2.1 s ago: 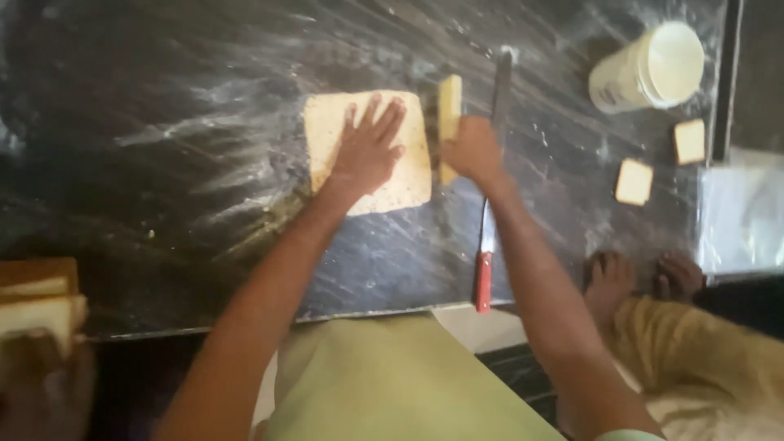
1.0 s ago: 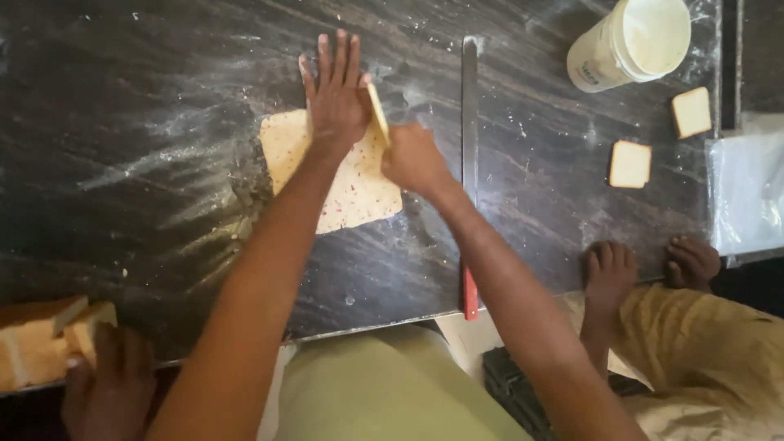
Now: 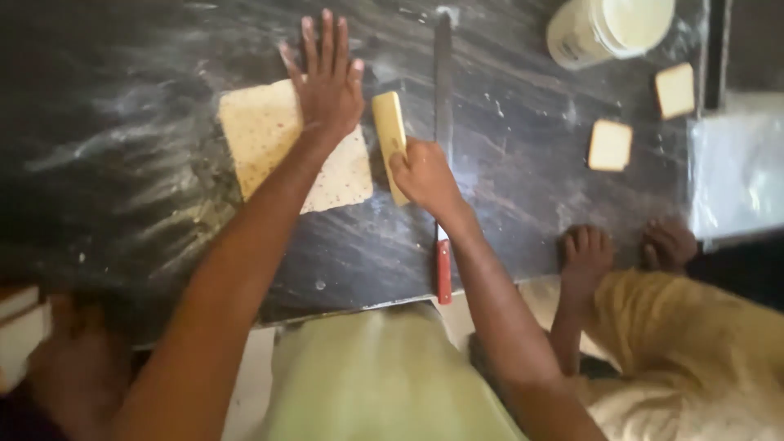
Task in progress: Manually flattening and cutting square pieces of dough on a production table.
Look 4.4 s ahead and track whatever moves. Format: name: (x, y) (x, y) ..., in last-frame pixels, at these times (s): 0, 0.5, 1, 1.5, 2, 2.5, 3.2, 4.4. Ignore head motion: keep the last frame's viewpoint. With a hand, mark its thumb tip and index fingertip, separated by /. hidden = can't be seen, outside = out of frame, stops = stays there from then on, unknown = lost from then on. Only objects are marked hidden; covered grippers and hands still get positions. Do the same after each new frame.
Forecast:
pale yellow plastic dough scraper: (392, 147) (384, 146) (323, 264) (298, 258) (393, 161) (458, 156) (457, 148) (457, 148)
left hand: (360, 73)/(340, 34) (348, 141)/(332, 102) (175, 338)/(137, 314) (208, 344)/(186, 314) (222, 197)/(191, 163) (167, 123)/(136, 87) (138, 120)/(116, 82) (142, 115)/(128, 75)
right hand: (399, 158)/(409, 164) (393, 156)/(402, 154) (355, 252)/(343, 246) (327, 253)/(326, 244) (393, 167)/(406, 167) (464, 162)/(466, 152) (230, 91)/(258, 45) (273, 74)/(235, 59)

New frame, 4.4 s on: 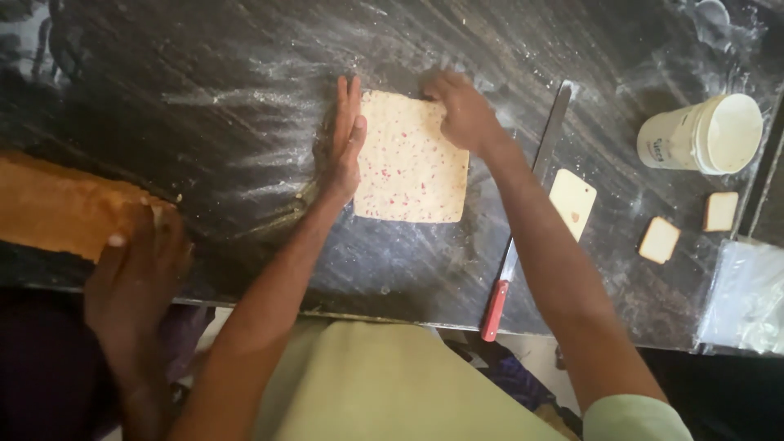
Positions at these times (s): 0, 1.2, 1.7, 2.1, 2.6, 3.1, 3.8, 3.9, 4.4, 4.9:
pale yellow plastic dough scraper: (570, 206) (570, 206) (570, 206) (570, 206) (570, 206) (570, 206) (575, 227) (615, 223) (437, 106) (476, 106)
left hand: (359, 118)/(348, 78) (341, 122)/(314, 75) (344, 133)/(320, 86) (356, 134)/(326, 85) (362, 138)/(349, 96) (392, 154)/(378, 115) (410, 264)/(400, 223) (391, 275)/(379, 236) (336, 276)/(311, 238) (360, 112)/(352, 76)
right hand: (452, 109)/(425, 87) (357, 69)/(387, 32) (409, 109)/(443, 72) (393, 117)/(427, 80) (382, 271)/(370, 222) (408, 314)/(377, 268) (565, 234)/(605, 228) (602, 226)/(613, 221) (454, 106)/(445, 96) (478, 119)/(481, 111)

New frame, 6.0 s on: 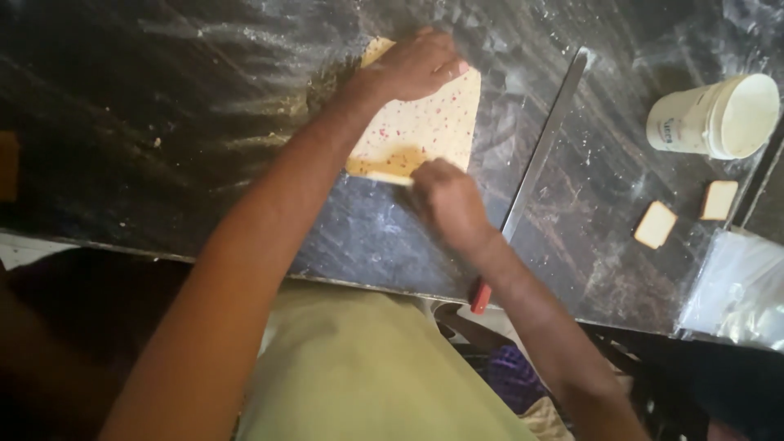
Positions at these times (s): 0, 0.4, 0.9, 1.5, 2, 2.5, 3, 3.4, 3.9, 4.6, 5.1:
pale yellow plastic dough scraper: (399, 180) (395, 184) (490, 160) (507, 85) (419, 18) (380, 230) (363, 260) (400, 300) (429, 251) (456, 175) (464, 275)
left hand: (464, 66)/(451, 68) (457, 66)/(455, 52) (459, 81)/(478, 72) (438, 60)/(460, 32) (277, 112)/(280, 79) (266, 197)/(270, 164) (290, 372)/(280, 353) (272, 348)/(263, 335) (261, 395)/(259, 372) (325, 402)/(321, 378) (452, 295)/(441, 268)
right hand: (405, 203)/(417, 201) (424, 195)/(433, 195) (484, 162)/(486, 172) (509, 114)/(509, 107) (452, 47)/(447, 38) (415, 240)/(412, 231) (391, 260)/(393, 257) (404, 309)/(412, 292) (432, 261)/(434, 241) (460, 184)/(468, 180) (463, 279)/(464, 273)

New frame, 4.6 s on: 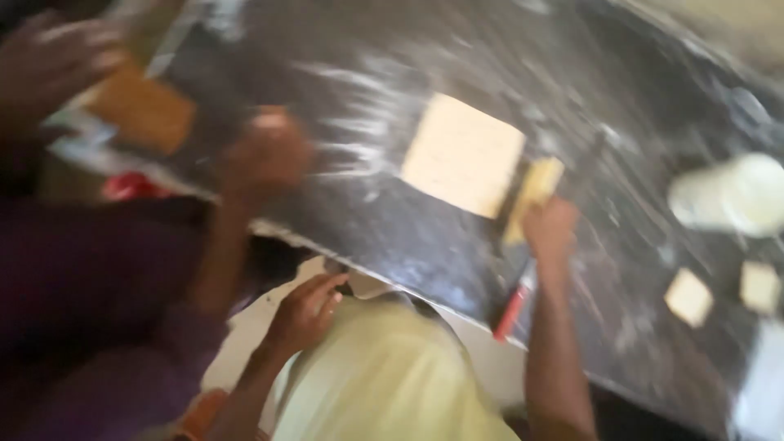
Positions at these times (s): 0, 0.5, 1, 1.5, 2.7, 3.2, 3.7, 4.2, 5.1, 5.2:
pale yellow plastic dough scraper: (533, 200) (507, 226) (486, 150) (494, 151) hidden hidden (215, 264) (444, 191) (490, 201) (490, 205)
left hand: (337, 300)/(345, 279) (492, 231)/(491, 218) (493, 140)/(498, 118) (499, 139)/(504, 115) unknown
right hand: (534, 209)/(542, 212) (506, 235)/(509, 235) (541, 296)/(555, 280) (563, 331)/(573, 324) (573, 83)/(620, 70) (514, 108)/(556, 95) (535, 131)/(581, 118) (414, 259)/(452, 206) (505, 219)/(511, 219) (500, 225)/(502, 215)

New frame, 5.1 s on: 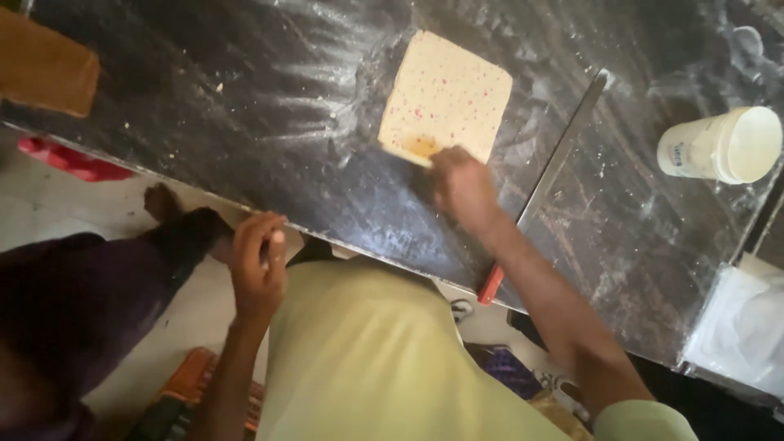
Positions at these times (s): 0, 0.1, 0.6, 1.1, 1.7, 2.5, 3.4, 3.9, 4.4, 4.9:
pale yellow plastic dough scraper: (414, 156) (415, 161) (518, 152) (401, 190) (472, 17) (456, 35) (607, 119) stops
long knife with red handle: (544, 186) (544, 186) (544, 186) (544, 186) (544, 186) (544, 186) (545, 178) (546, 175) (544, 208) (409, 140)
left hand: (277, 235)/(281, 222) (274, 242)/(276, 227) (258, 317)/(253, 301) (257, 322)/(253, 309) (252, 335)/(249, 327) (244, 317)/(241, 308) outside outside outside outside
right hand: (435, 170)/(441, 169) (432, 180)/(432, 169) (524, 163)/(530, 168) (429, 211)/(431, 207) (495, 39)/(498, 15) (500, 54)/(496, 39) (483, 262)/(518, 249) (492, 268)/(517, 251) (493, 291)/(505, 279) (376, 245)/(405, 221)

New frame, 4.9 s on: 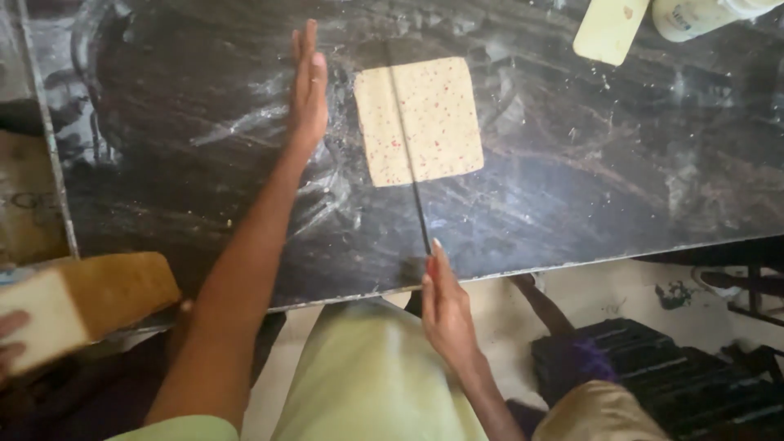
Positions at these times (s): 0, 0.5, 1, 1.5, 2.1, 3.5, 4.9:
long knife with red handle: (410, 169) (357, 185) (359, 189) (353, 187) (336, 177) (401, 147) (399, 154)
left hand: (317, 57)/(307, 24) (303, 84)/(334, 44) (296, 83)/(338, 49) (295, 86)/(333, 49) (226, 81)/(218, 18) (397, 182)/(383, 125) unknown
right hand: (428, 277)/(442, 243) (374, 291)/(379, 254) (384, 301)/(382, 260) (378, 293)/(375, 256) (363, 279)/(366, 241) (410, 244)/(418, 208) (410, 255)/(418, 217)

